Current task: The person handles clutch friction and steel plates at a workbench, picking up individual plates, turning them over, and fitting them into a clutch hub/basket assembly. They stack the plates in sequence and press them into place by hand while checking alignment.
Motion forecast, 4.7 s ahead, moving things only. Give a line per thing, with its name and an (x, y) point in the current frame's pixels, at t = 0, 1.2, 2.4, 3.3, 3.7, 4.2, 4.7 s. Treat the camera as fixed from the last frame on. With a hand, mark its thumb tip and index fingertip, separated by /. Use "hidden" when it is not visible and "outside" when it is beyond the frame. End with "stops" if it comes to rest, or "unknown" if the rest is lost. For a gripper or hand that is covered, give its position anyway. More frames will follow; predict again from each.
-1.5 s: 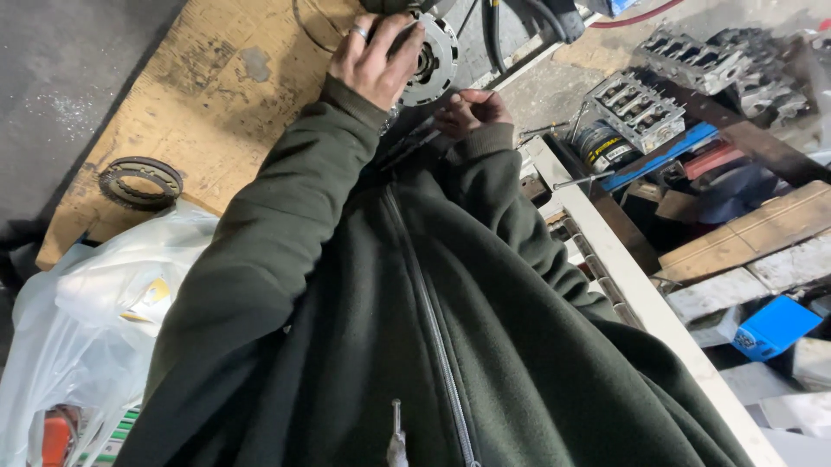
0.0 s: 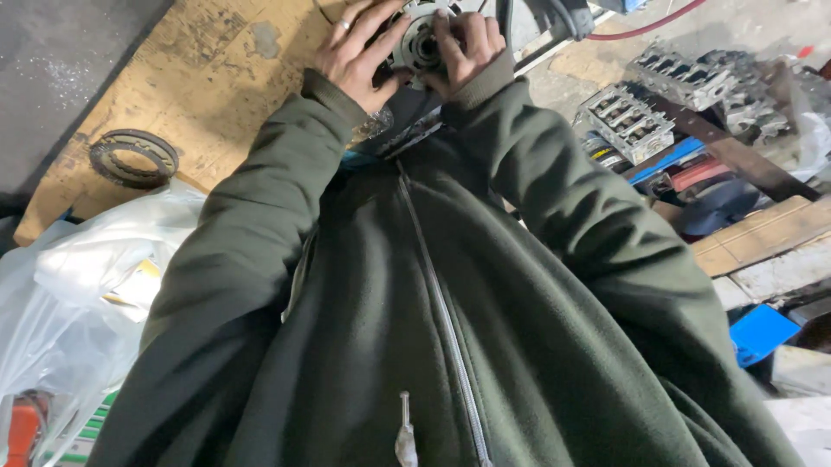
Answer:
round metal clutch drum assembly: (423, 43) (415, 52) (413, 49) (411, 52) stops
notched steel clutch plate: (421, 42) (412, 50) (409, 46) (408, 49) stops
right hand: (426, 74)/(437, 7) (429, 84)/(430, 26) (418, 72)/(427, 20) (413, 88)/(421, 11) (423, 94)/(425, 21) (414, 99)/(401, 28) (402, 88)/(397, 18)

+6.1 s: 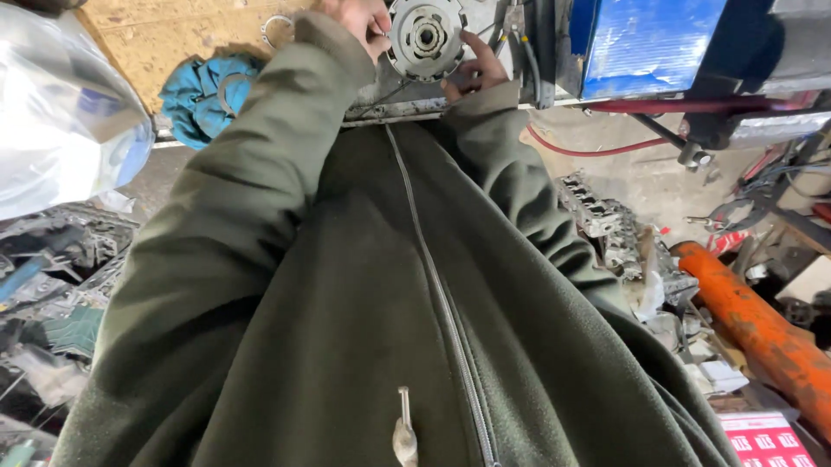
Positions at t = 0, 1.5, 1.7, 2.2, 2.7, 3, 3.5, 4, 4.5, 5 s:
round metal clutch drum assembly: (426, 38) (398, 56) (401, 59) (389, 56) (396, 61) (404, 62) (403, 54) (406, 44) (405, 38) (391, 47)
notched steel clutch plate: (426, 36) (396, 55) (398, 58) (384, 57) (388, 62) (399, 63) (401, 55) (401, 43) (397, 39) (434, 40)
small toothed metal hub ring: (426, 36) (400, 65) (407, 62) (395, 63) (394, 72) (471, 128) (429, 116) (424, 103) (421, 103) (438, 90)
left hand: (387, 37)/(381, 25) (371, 57)/(371, 43) (362, 70)/(360, 54) (356, 65)/(351, 52) (366, 62)/(356, 41) (366, 67)/(360, 51) (372, 77)/(356, 47) (378, 86)/(341, 43) (376, 85)/(344, 48) (363, 73)/(338, 47)
right hand: (444, 85)/(465, 33) (406, 88)/(404, 30) (406, 86)/(411, 26) (384, 92)/(390, 27) (392, 110)/(398, 42) (475, 142)/(463, 86) (405, 125)/(403, 70) (399, 124)/(399, 66) (398, 119)/(401, 60) (421, 90)/(425, 68)

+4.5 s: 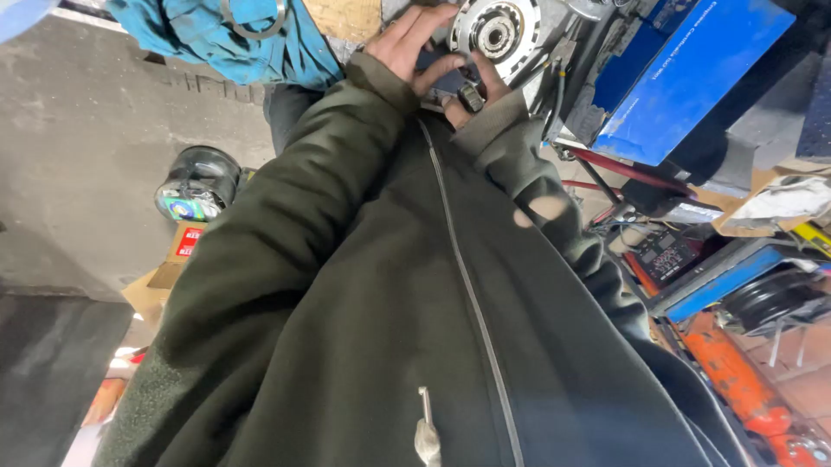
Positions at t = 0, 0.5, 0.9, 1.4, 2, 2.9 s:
round metal clutch drum assembly: (495, 34) (492, 37) (490, 42) (486, 43) (477, 57) (490, 59)
notched steel clutch plate: (495, 31) (512, 49) (513, 61) (516, 68) (515, 76) (546, 129)
small toothed metal hub ring: (471, 99) (490, 94) (512, 103) (510, 105) (511, 113) (538, 168)
brown clutch friction plate: hidden (490, 37) (488, 43) (486, 45) (477, 58) (490, 59)
left hand: (458, 63)/(453, 13) (460, 47)/(449, 9) (454, 43)/(444, 15) (450, 24)/(439, 19) (454, 37)/(426, 19) (449, 31)/(434, 21)
right hand: (448, 104)/(475, 51) (476, 87)/(492, 69) (486, 93)/(498, 82) (490, 93)/(499, 87) (494, 101)/(507, 92) (521, 155)/(531, 149)

